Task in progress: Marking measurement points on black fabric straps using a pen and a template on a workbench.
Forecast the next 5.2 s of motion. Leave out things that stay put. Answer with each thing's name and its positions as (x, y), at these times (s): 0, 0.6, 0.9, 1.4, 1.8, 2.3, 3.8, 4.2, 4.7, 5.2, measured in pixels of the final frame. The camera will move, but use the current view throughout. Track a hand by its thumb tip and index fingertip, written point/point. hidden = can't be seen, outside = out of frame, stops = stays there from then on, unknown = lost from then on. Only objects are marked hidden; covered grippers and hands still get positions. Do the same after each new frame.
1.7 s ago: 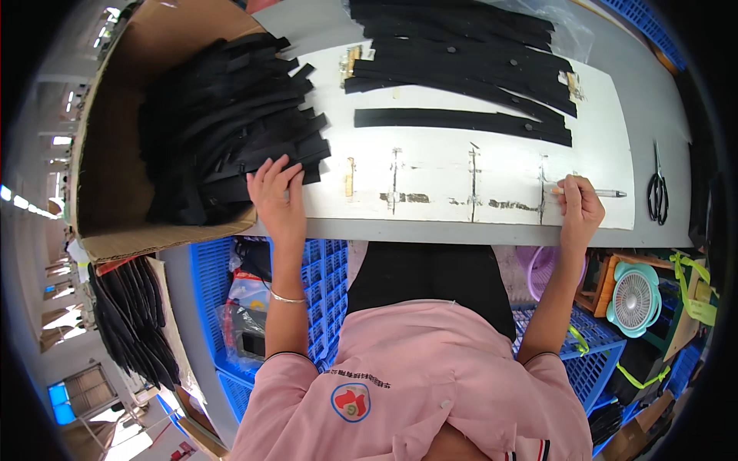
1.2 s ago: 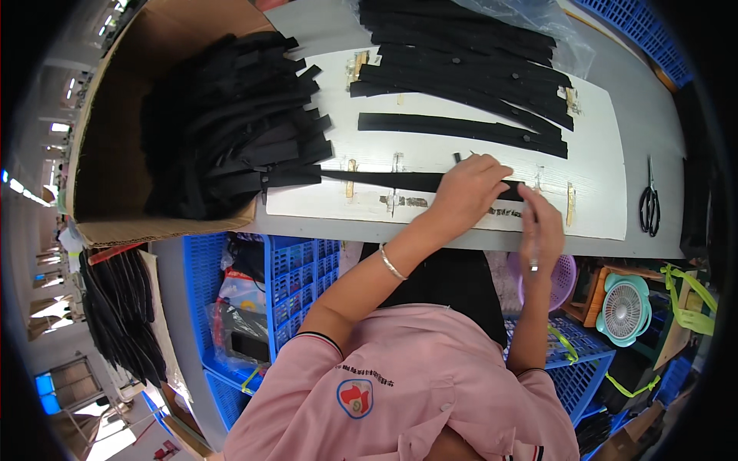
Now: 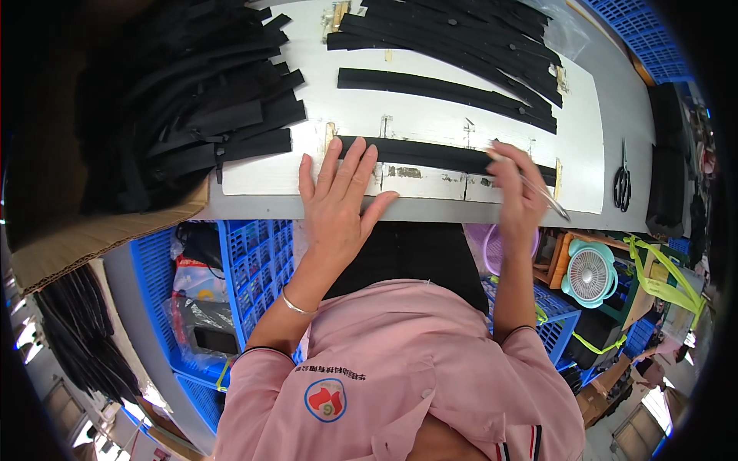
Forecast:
clear marking pen: (533, 188) (431, 139) (432, 145) (501, 159) (505, 152) (503, 154) (548, 169) (549, 164) (577, 184) (572, 180)
black fabric strap: (450, 157) (462, 160) (460, 159) (446, 158) (449, 159) (451, 157) (444, 159) (437, 154) (452, 97) (454, 100)
left hand: (389, 195)/(372, 151) (394, 196)/(375, 153) (394, 195)/(375, 153) (386, 196)/(372, 155) (384, 195)/(368, 154) (447, 170)/(449, 159) (510, 174)/(514, 168) (508, 175)/(514, 162) (496, 152)/(498, 114) (263, 140)/(260, 116)
right hand: (498, 161)/(493, 148) (394, 137)/(396, 134) (392, 146)/(396, 152) (457, 146)/(449, 149) (476, 143)/(472, 147) (473, 147)/(469, 152) (531, 157)/(525, 159) (529, 162)/(523, 167) (553, 167)/(543, 167) (546, 162)/(538, 163)

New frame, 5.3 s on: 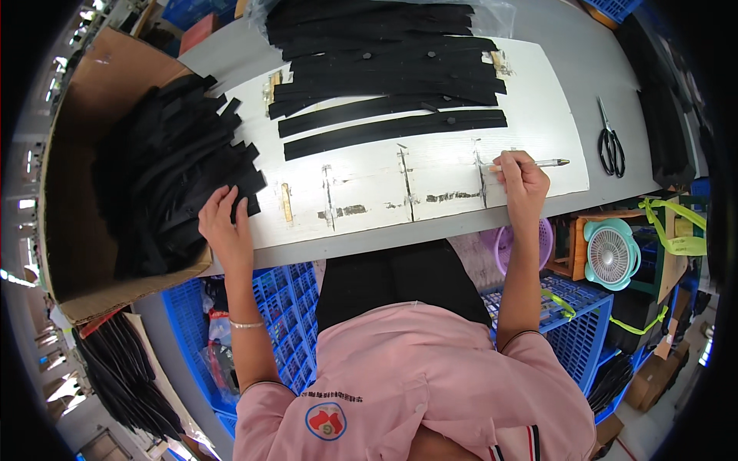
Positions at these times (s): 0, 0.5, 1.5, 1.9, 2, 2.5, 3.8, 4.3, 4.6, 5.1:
clear marking pen: (536, 164) (525, 183) (364, 104) (361, 108) (363, 111) (474, 208) (516, 228) (524, 222) (418, 167) (370, 168)
black fabric strap: (397, 128) (397, 128) (418, 126) (415, 123) (418, 122) (396, 124) stops
black fabric strap: (213, 207) (282, 203) (346, 195) (346, 195) (346, 195) (353, 191) (398, 187) (398, 181) (394, 182) (404, 183)
left hand: (240, 201)/(233, 189) (351, 183)/(354, 176) (344, 176)/(323, 147) (343, 174)/(324, 147) (344, 174)/(324, 147) (347, 307)/(353, 293) (366, 227)/(352, 197) (354, 225)/(326, 191) stops
right hand: (502, 155)/(496, 159) (498, 159)/(497, 147) (331, 124)/(335, 124) (331, 128)/(336, 125) (333, 128)/(337, 124) (451, 189)/(451, 172) (504, 199)/(505, 184) (506, 189)/(506, 170) (379, 171)/(370, 169) (338, 181)/(349, 184)

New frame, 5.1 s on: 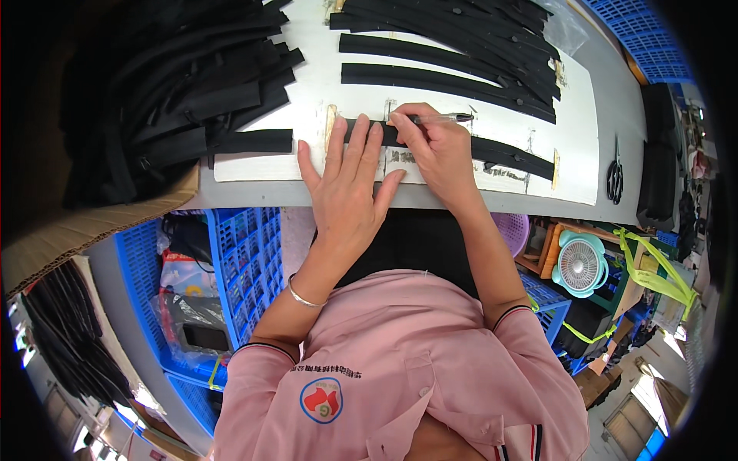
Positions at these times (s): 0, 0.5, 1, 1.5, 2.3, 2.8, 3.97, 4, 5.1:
clear marking pen: (434, 119) (425, 126) (514, 136) (503, 133) (526, 153) (526, 212) (548, 158) (547, 158) (566, 171)
left hand: (396, 173)/(375, 131) (395, 174)/(375, 131) (388, 176)/(369, 132) (446, 168)/(446, 143) (447, 152)/(448, 145) (438, 150)/(440, 143) (509, 162)/(512, 156) (509, 162)/(512, 156) (484, 169)/(510, 151)
right hand: (394, 121)/(399, 128) (391, 135)/(391, 136) (476, 126)/(470, 131) (471, 126)/(469, 130) (496, 147)/(491, 148) (523, 179)/(538, 167) (528, 148)/(521, 145) (527, 147)/(521, 145) (540, 159)/(529, 162)

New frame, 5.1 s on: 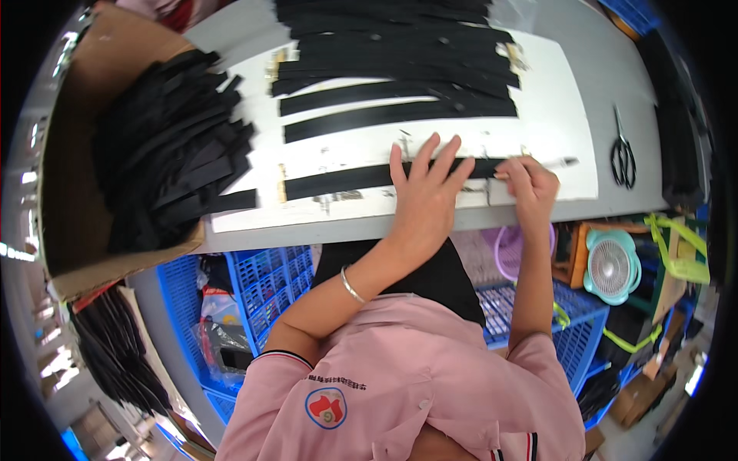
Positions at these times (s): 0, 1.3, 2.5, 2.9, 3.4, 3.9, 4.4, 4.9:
clear marking pen: (544, 166) (509, 204) (465, 186) (375, 162) (372, 165) (409, 168) (454, 156) (450, 161)
black fabric strap: (398, 174) (395, 72) hidden hidden hidden hidden hidden hidden
black fabric strap: (179, 211) (298, 180) (366, 179) (368, 182) (367, 182) (377, 177) (379, 177) (393, 173)
left hand: (444, 187)/(467, 162) (372, 173)/(376, 155) (351, 221)/(322, 182) (355, 221)/(320, 179) (355, 220)/(320, 179) (354, 221)/(321, 181) (392, 228)/(363, 173) (407, 223)/(395, 179)
right hand: (509, 161)/(499, 167) (477, 168)/(479, 147) (421, 169)/(417, 159) (335, 168)/(342, 166) (336, 173)/(341, 172) (365, 173)/(367, 175) (417, 152)/(420, 153) (415, 162)/(416, 165)

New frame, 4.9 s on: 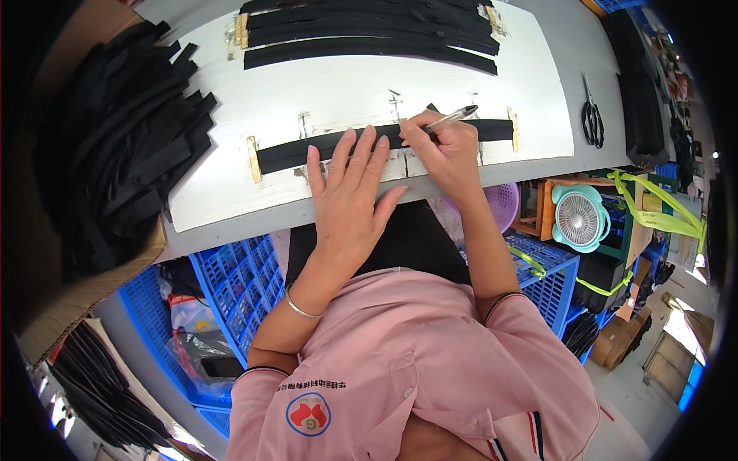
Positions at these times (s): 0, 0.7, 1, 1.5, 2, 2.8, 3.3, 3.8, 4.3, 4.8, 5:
clear marking pen: (442, 122) (522, 117) (508, 118) (499, 123) (530, 131) (530, 126) (523, 121) (520, 119) (519, 117) (500, 110) (506, 112)
black fabric strap: (389, 136) (386, 138) (387, 137) (386, 138) (389, 138) (384, 73) stops
left hand: (398, 190)/(385, 143) (390, 186)/(381, 143) (458, 144)/(460, 127) (460, 137)/(460, 129) (456, 159)/(456, 125) (187, 128)/(163, 113) (178, 162)/(172, 156) (245, 117)/(240, 109) (205, 140)/(202, 136) (190, 136)/(185, 127) (182, 124)/(176, 119)
right hand: (405, 125)/(404, 128) (491, 106)/(482, 110) (478, 108)/(472, 111) (474, 118)/(471, 120) (494, 123)/(486, 129) (498, 113)/(490, 116) (496, 110)/(488, 115) (489, 108)/(482, 113) (488, 107)/(481, 111) (474, 105)/(470, 107) (477, 107)/(475, 107)

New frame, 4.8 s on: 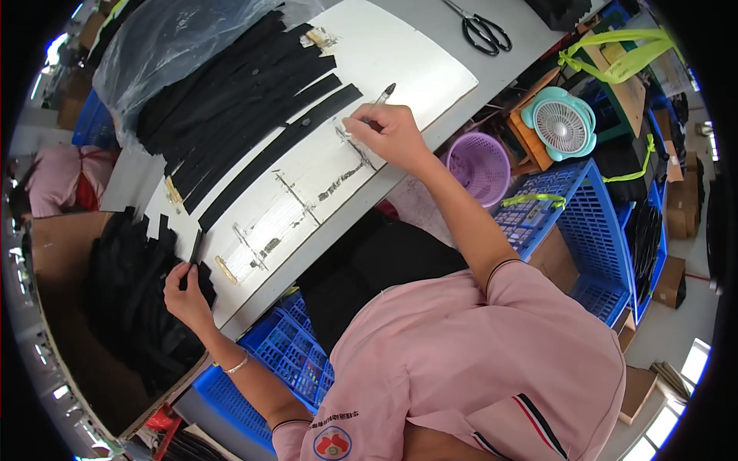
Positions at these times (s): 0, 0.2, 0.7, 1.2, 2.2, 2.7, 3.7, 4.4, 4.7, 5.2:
clear marking pen: (374, 107) (379, 105) (382, 164) (414, 166) (305, 188) (266, 205) (320, 156) (319, 163) (320, 165) (385, 99)
black fabric strap: (179, 297) (162, 301) (262, 239) (298, 193) (290, 202) (293, 200) (296, 202) (296, 201) (297, 198) (303, 194)
left hand: (190, 270)/(184, 266) (178, 267)/(173, 266) (299, 194)/(296, 188) (283, 227)/(270, 212) (286, 258)/(253, 249) (286, 257)/(253, 246) (284, 260)/(253, 248) (308, 215)/(295, 204) (305, 214)/(296, 204) (301, 219)/(294, 208)
right hand: (347, 125)/(350, 126) (350, 124)/(354, 123) (352, 153)/(345, 137) (394, 146)/(383, 129) (275, 204)/(273, 202) (250, 228)/(255, 223) (288, 181)/(293, 186) (294, 176)/(302, 177) (299, 185)/(309, 187) (351, 119)/(351, 131)

